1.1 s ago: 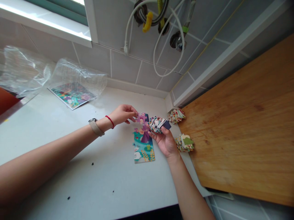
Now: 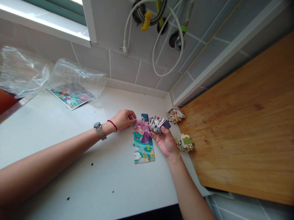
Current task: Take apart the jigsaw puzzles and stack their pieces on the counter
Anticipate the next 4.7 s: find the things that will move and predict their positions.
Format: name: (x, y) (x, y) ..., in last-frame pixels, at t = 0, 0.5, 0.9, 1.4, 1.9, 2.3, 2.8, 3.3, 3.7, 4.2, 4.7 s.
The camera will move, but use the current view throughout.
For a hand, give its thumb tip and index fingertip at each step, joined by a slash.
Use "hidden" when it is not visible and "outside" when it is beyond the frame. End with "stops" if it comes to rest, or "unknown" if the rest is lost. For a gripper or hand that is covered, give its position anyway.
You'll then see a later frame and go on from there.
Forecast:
stack of puzzle pieces with navy top: (159, 125) (159, 125) (159, 125) (154, 127) (155, 127) (156, 127) (157, 127) (158, 126) (158, 125) (162, 124) (165, 123)
dark blue puzzle piece: hidden hidden hidden hidden hidden (141, 117) (135, 112) (138, 115) (139, 116) (147, 116) (147, 116)
left hand: (137, 122)/(136, 121) (141, 129)/(143, 127) (140, 128)/(142, 127) (146, 123)/(146, 121) (144, 123)/(142, 125) (139, 117)/(137, 119) (134, 112)/(133, 114) (136, 111)/(136, 113) (137, 113)/(138, 111) (135, 142)/(144, 119) (140, 144)/(149, 124)
right hand: (161, 127)/(159, 117) (161, 126)/(159, 118) (162, 126)/(159, 118) (158, 129)/(153, 119) (159, 129)/(154, 119) (158, 130)/(155, 119) (161, 129)/(157, 118) (161, 128)/(158, 117) (161, 128)/(158, 118) (165, 126)/(162, 118) (168, 124)/(165, 119)

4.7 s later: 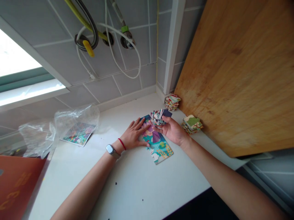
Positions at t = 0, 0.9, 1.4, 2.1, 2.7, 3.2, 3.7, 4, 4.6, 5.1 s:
stack of puzzle pieces with navy top: (159, 117) (153, 125) (155, 121) (156, 121) (156, 122) (156, 122) (155, 122) (149, 132) (146, 137) (146, 136)
purple and green puzzle piece: hidden (144, 124) (140, 129) (150, 156) (149, 158) (149, 158) (150, 157) (149, 160) stops
left hand: (150, 146)/(150, 124) (142, 121)/(141, 123) (136, 125)/(134, 127) (144, 155)/(144, 157) (153, 167)/(156, 160) (152, 165)/(156, 159) (151, 164)/(154, 157) (139, 144)/(141, 142) (139, 142)/(139, 149) (137, 140)/(135, 148)
right hand: (162, 117)/(158, 114) (156, 125)/(150, 119) (157, 122)/(153, 116) (158, 122)/(156, 119) (157, 122)/(154, 117) (157, 122)/(153, 116) (157, 123)/(154, 119) (152, 132)/(145, 125) (148, 138)/(141, 128) (148, 138)/(142, 126)

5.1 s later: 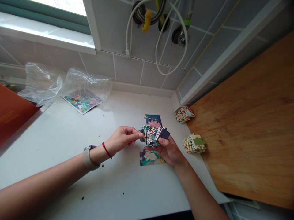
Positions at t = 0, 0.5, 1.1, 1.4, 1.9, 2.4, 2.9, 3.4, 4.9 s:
stack of puzzle pieces with navy top: (154, 135) (156, 131) (162, 127) stops
light teal puzzle piece: (143, 135) (144, 131) (142, 133) (144, 143) stops
left hand: (144, 135)/(137, 141) (141, 130)/(136, 136) (141, 137)/(136, 141) (139, 145)/(135, 151) (139, 145)/(134, 152) (143, 146)/(145, 139) (144, 152)/(148, 150) (142, 154)/(148, 150) (139, 132)/(140, 131)
right hand: (158, 138)/(153, 123) (160, 133)/(156, 122) (165, 128)/(161, 120) (166, 127)/(163, 119) (165, 127)/(162, 119) (166, 127)/(163, 119) (166, 127)/(163, 119) (166, 127)/(163, 119) (164, 128)/(160, 121)

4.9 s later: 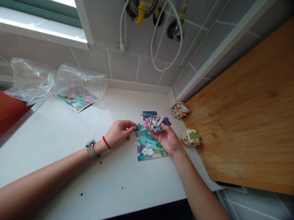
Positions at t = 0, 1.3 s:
left hand: (136, 128)/(137, 128) (139, 136)/(142, 133)

